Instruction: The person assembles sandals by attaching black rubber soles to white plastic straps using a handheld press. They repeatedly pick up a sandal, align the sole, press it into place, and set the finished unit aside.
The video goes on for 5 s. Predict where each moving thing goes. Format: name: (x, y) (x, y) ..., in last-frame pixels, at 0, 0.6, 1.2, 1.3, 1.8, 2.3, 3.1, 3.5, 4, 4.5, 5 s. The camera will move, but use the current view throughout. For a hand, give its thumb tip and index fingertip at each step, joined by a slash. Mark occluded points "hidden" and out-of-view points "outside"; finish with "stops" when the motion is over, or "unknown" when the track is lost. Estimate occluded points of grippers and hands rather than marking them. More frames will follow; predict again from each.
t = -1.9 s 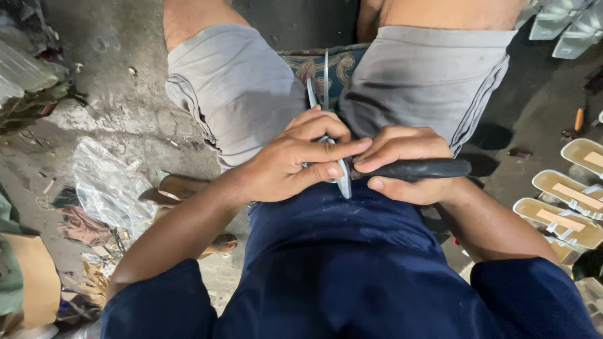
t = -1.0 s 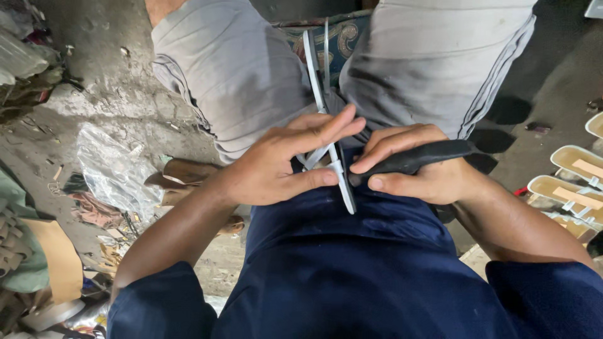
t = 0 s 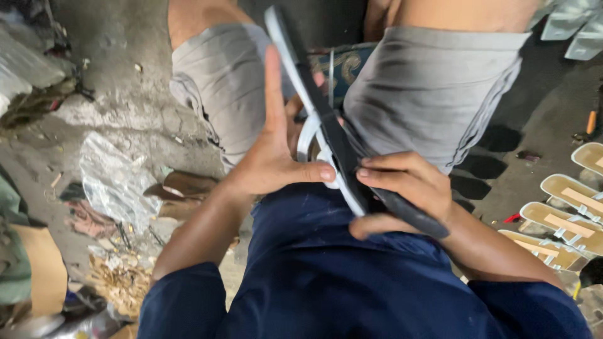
white sandal with buckle and black sole: (316, 118) (334, 117) (343, 117) (342, 120) (348, 120) (347, 124) (352, 134) (352, 124) (353, 127) (424, 178) (477, 90)
small black hammer: (396, 202) (417, 198) (427, 202) (430, 193) (432, 180) (427, 175) (443, 158) (434, 181) (438, 173) hidden hidden
left hand: (338, 173)/(271, 57) (347, 199)/(350, 99) (351, 202)/(362, 120) (347, 203)/(363, 120) (353, 204)/(375, 132) (353, 194)/(375, 128) (350, 189)/(366, 112) (349, 197)/(358, 83) (352, 184)/(355, 65) (406, 146)/(373, 51) (466, 116)/(470, 84)
right hand: (356, 213)/(365, 171) (367, 204)/(364, 189) (375, 204)/(370, 189) (379, 204)/(372, 190) (383, 206)/(373, 191) (376, 191)/(370, 178) (386, 189)/(376, 173) (393, 206)/(381, 194) (396, 193)/(385, 179) (423, 170)/(461, 113) (470, 116)/(451, 103)

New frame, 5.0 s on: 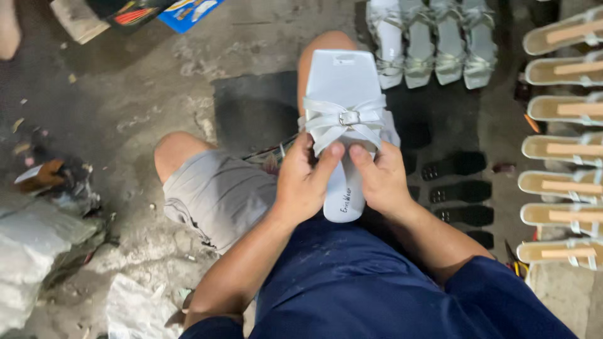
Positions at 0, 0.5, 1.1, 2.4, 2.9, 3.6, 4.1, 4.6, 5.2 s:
white sandal with buckle and black sole: (343, 132) (291, 105) (361, 91) hidden hidden hidden hidden hidden hidden
left hand: (336, 148)/(334, 130) (292, 120)/(296, 124) (219, 83)/(201, 69) (185, 116)/(176, 104) (180, 86)/(165, 75) (172, 25)/outside (167, 18)/outside outside outside
right hand: (352, 147)/(342, 144) (329, 157)/(322, 142) (367, 99)/(367, 106) unknown

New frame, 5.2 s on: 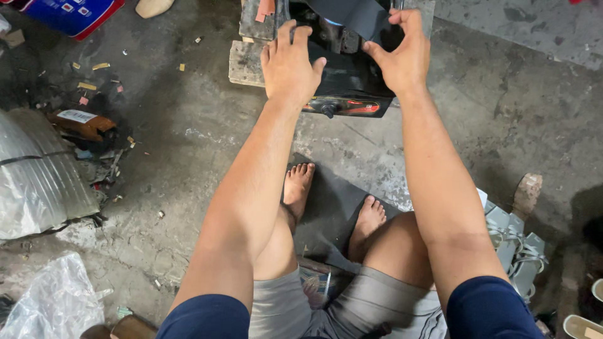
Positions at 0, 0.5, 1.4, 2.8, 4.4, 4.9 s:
black rubber sole: (349, 14) (353, 58) (296, 24) (425, 269) stops
left hand: (320, 63)/(306, 29) (323, 89)/(315, 63) (296, 43)/(282, 33) (396, 236)/(405, 209) (426, 168)/(421, 139) (437, 165)/(420, 138)
right hand: (367, 46)/(397, 22) (383, 79)/(406, 41) (495, 69)/(523, 73) outside unknown

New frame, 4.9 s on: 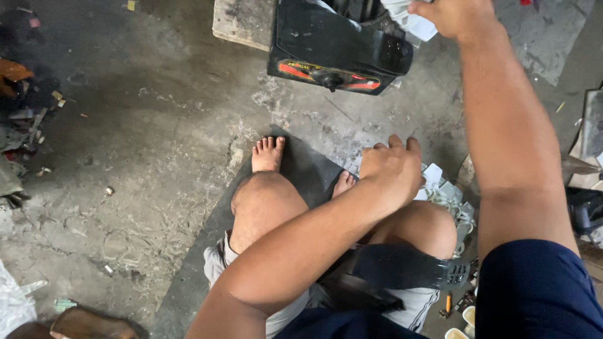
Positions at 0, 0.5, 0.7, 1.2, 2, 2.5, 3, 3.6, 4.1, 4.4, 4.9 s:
black rubber sole: (407, 266) (407, 266) (407, 266) (441, 280) (487, 312) (447, 320) (383, 328) (385, 330) (382, 333) (382, 335) (360, 288)
white strapped sandal with tan underside: hidden (448, 67) (417, 165) (384, 266) (362, 279) (362, 272) (383, 315) (378, 317) (379, 323) (382, 329) (377, 285)
left hand: (419, 181)/(404, 151) (429, 107)/(363, 41) (416, 127)/(406, 84) (396, 228)/(387, 186) (382, 308)/(354, 243) (359, 281)/(345, 233) (365, 307)/(376, 264) (364, 311)/(379, 275) (379, 323)/(381, 281) (383, 321)/(387, 285) (310, 252)/(308, 227)

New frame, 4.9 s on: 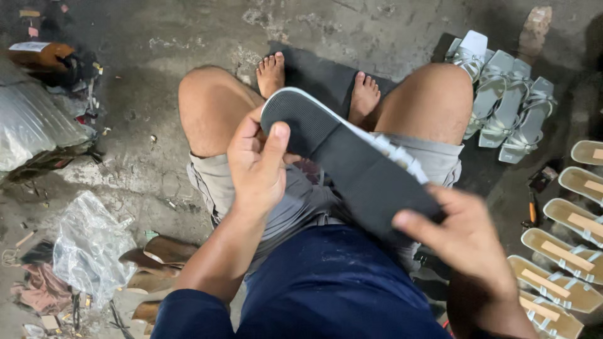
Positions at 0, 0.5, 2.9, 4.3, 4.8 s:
black rubber sole: (353, 168) (395, 179) (361, 174) (375, 145) (381, 147)
white strapped sandal with tan underside: (363, 155) (384, 157) (358, 187) (372, 154) (379, 157)
left hand: (280, 129)/(279, 109) (365, 213)/(363, 186) (307, 145)/(292, 111) (382, 165)/(386, 151) (382, 164)/(389, 148)
right hand: (398, 217)/(400, 194) (415, 166)/(425, 143) (396, 190)/(402, 178) (407, 172)/(407, 158) (423, 171)/(418, 161)

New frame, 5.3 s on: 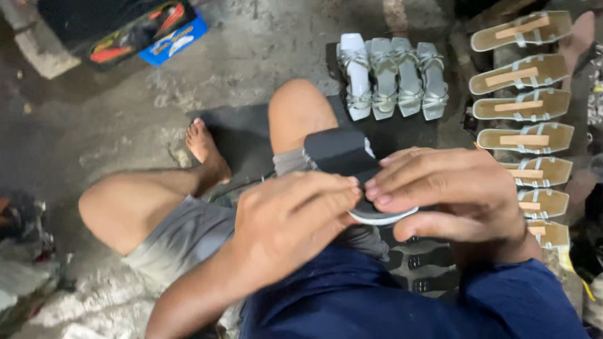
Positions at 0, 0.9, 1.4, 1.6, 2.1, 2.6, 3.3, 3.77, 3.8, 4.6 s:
black rubber sole: (356, 169) (271, 163) (275, 157) (275, 157) (280, 164) (275, 164) hidden hidden hidden (243, 211)
white strapped sandal with tan underside: (363, 181) (277, 177) (283, 170) (284, 170) (288, 175) (283, 177) (283, 135) (271, 167) (272, 168) (236, 214)
left hand: (352, 214)/(353, 191) (272, 238)/(247, 213) (275, 207)/(257, 189) (273, 202)/(258, 192) (273, 208)/(257, 194) (270, 206)/(254, 192) (272, 193)/(254, 171) (270, 181)/(258, 163) (272, 186)/(257, 163) (253, 215)/(192, 165)
right hand: (401, 234)/(388, 196) (274, 224)/(261, 197) (272, 198)/(271, 186) (265, 198)/(269, 188) (288, 184)/(283, 170) (281, 186)/(274, 177) (296, 153)/(291, 145) (284, 168)/(278, 162) (284, 168)/(279, 163) (347, 216)/(323, 193)

